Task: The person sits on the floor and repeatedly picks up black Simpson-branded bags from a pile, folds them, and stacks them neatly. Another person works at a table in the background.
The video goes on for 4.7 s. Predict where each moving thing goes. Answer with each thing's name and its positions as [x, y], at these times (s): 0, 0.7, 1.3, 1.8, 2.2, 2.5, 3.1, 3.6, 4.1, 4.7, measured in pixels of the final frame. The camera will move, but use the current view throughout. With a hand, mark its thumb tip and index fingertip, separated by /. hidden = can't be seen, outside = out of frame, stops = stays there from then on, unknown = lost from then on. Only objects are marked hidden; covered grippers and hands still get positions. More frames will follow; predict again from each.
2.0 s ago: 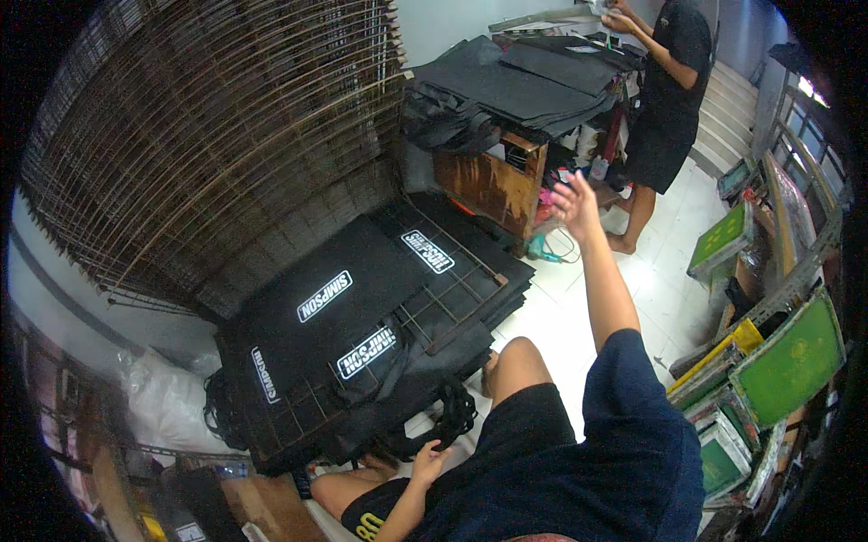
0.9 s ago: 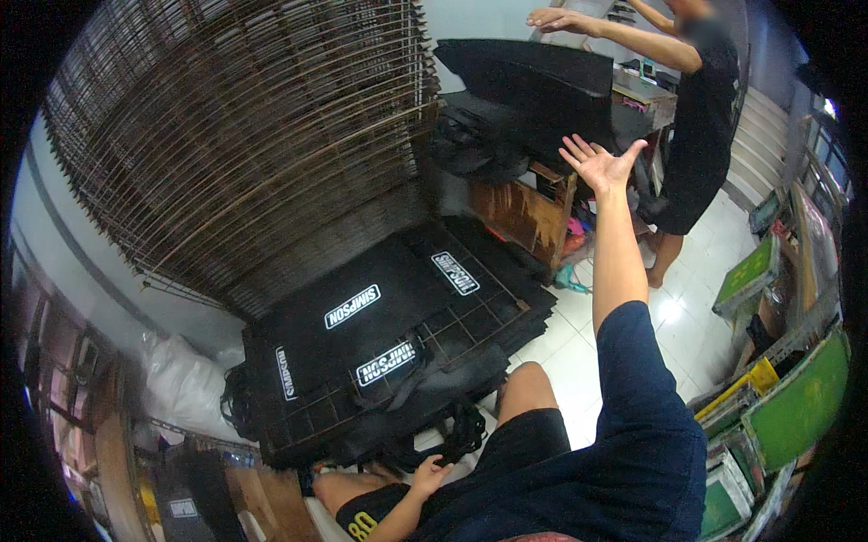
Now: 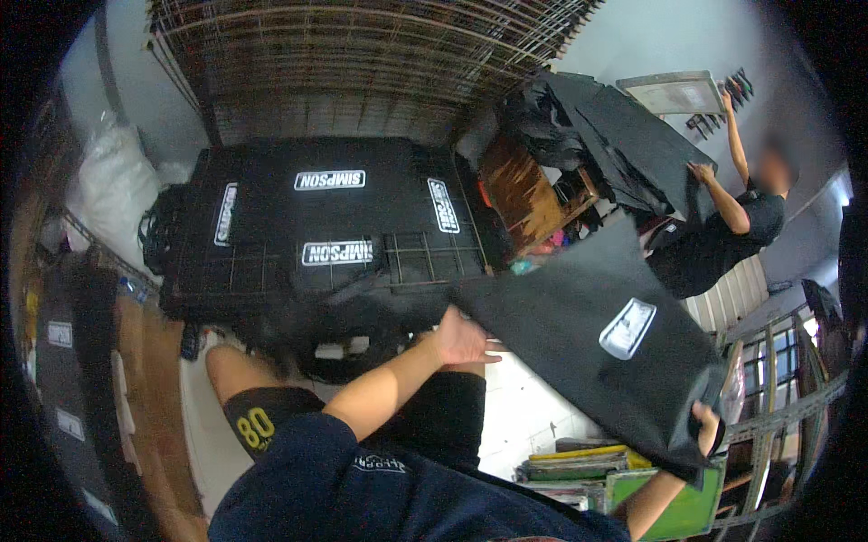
black Simpson tote bag: [604, 332] [568, 351] [472, 216] [442, 224] [433, 221] [431, 221] [430, 223] [428, 224] [434, 217] [434, 217]
left hand: [456, 285]/[512, 315] [472, 321]/[485, 283] [397, 268]/[389, 219] [392, 267]/[384, 243] [389, 269]/[379, 248] [386, 267]/[377, 246] [390, 270]/[380, 248] [427, 333]/[424, 302] [375, 419]/[368, 405] [385, 407]/[371, 405]
right hand: [702, 401]/[699, 376] [693, 335]/[684, 290] [563, 252]/[561, 250] [505, 251]/[512, 251] [504, 238]/[516, 240] [502, 240]/[513, 243] [500, 241]/[511, 247] [507, 246]/[519, 247] [368, 393]/[355, 372] [385, 361]/[384, 349]

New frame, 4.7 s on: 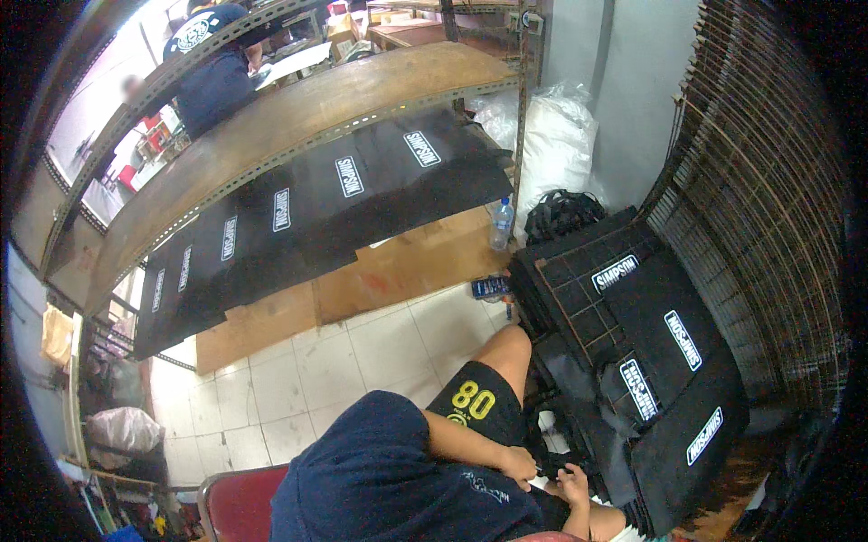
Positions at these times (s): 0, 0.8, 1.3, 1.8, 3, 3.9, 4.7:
left hand: [524, 490]/[519, 477] [528, 488]/[522, 477] [525, 481]/[515, 471] [519, 475]/[508, 464] [519, 482]/[506, 471] [555, 478]/[572, 465] [712, 459]/[694, 470]
right hand: [559, 472]/[567, 466] [563, 476]/[571, 472] [563, 464]/[570, 458] [589, 468]/[591, 465] [562, 468]/[571, 464] [642, 510]/[648, 505] unknown

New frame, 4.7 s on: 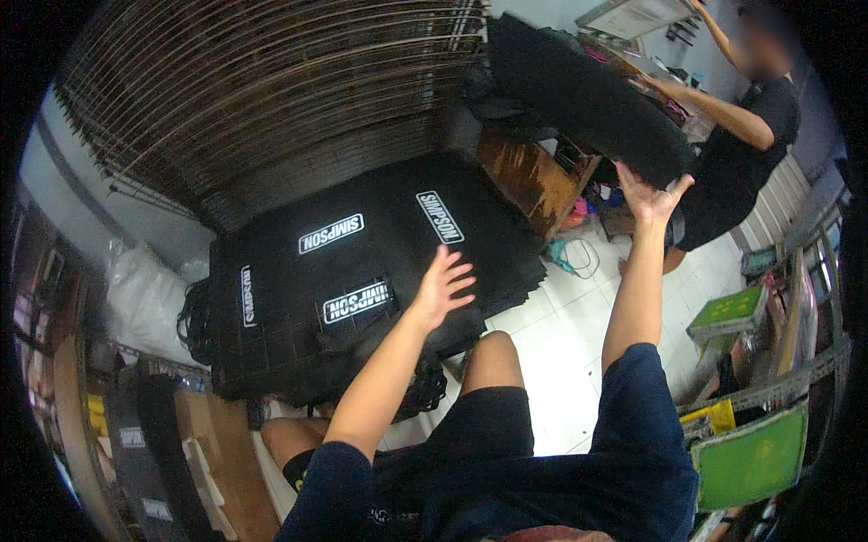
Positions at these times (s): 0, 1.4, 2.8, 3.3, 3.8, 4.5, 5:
black Simpson tote bag: [590, 102] [190, 370] [353, 324] [359, 321] stops
right hand: [688, 174]/[645, 155] [418, 354]/[403, 323] [467, 308]/[462, 287] [474, 304]/[470, 285] stops

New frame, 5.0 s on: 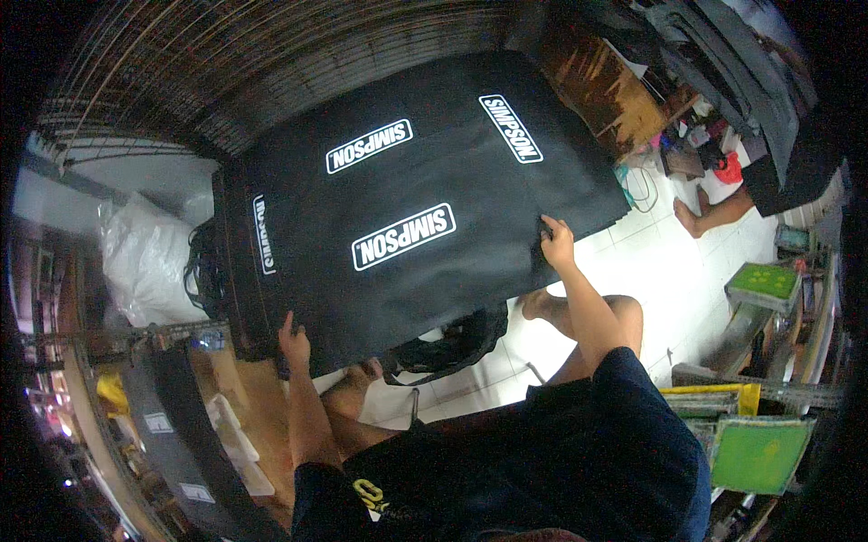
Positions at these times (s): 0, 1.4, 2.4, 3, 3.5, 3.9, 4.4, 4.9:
left hand: [300, 326]/[290, 308] [495, 416]/[485, 391] [497, 401]/[485, 385] stops
right hand: [546, 232]/[545, 215] [515, 319]/[514, 303] [524, 296]/[526, 284] stops

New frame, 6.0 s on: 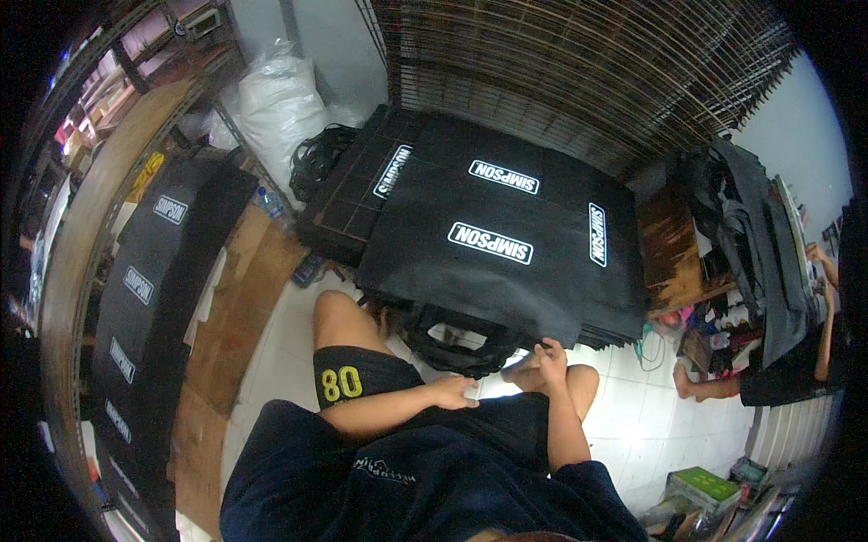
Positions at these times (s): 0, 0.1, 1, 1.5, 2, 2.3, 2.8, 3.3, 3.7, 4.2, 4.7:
black Simpson tote bag: [486, 252] [486, 252] [492, 255] [484, 254] [462, 264] [377, 206] [377, 198] [381, 216] [353, 188] [378, 171] [387, 183]
left hand: [477, 406]/[474, 388] [476, 406]/[474, 388] [381, 261]/[359, 254] [365, 266]/[345, 261] [313, 201]/[311, 192] [239, 91]/[238, 81] [276, 247]/[306, 256] [299, 241]/[304, 230] [275, 168]/[284, 145] [290, 188]/[290, 166] [305, 203]/[303, 186]
right hand: [537, 345]/[543, 339] [537, 346]/[543, 340] [584, 316]/[592, 318] [577, 308]/[586, 311] [602, 307]/[593, 275] [497, 340]/[511, 296] [349, 273]/[354, 267] [493, 283]/[466, 282] [434, 239]/[442, 208] [425, 246]/[448, 222] [426, 250]/[446, 232]

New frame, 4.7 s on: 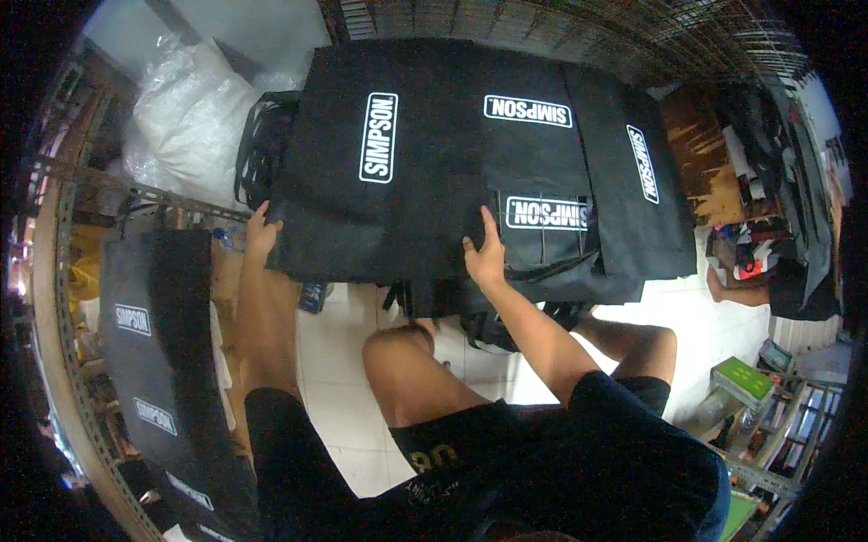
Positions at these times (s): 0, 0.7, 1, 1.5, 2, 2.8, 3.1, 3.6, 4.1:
left hand: [280, 224]/[268, 201] [283, 223]/[271, 204] [283, 224]/[262, 206] [450, 345]/[428, 304] [487, 427]/[459, 399] [472, 405]/[444, 386] stops
right hand: [468, 240]/[485, 209] [474, 253]/[480, 225] [477, 263]/[481, 235] [548, 309]/[553, 285] [557, 342]/[553, 320] [560, 327]/[556, 311] [559, 331]/[555, 314] [563, 326]/[560, 310] [590, 325]/[589, 303]

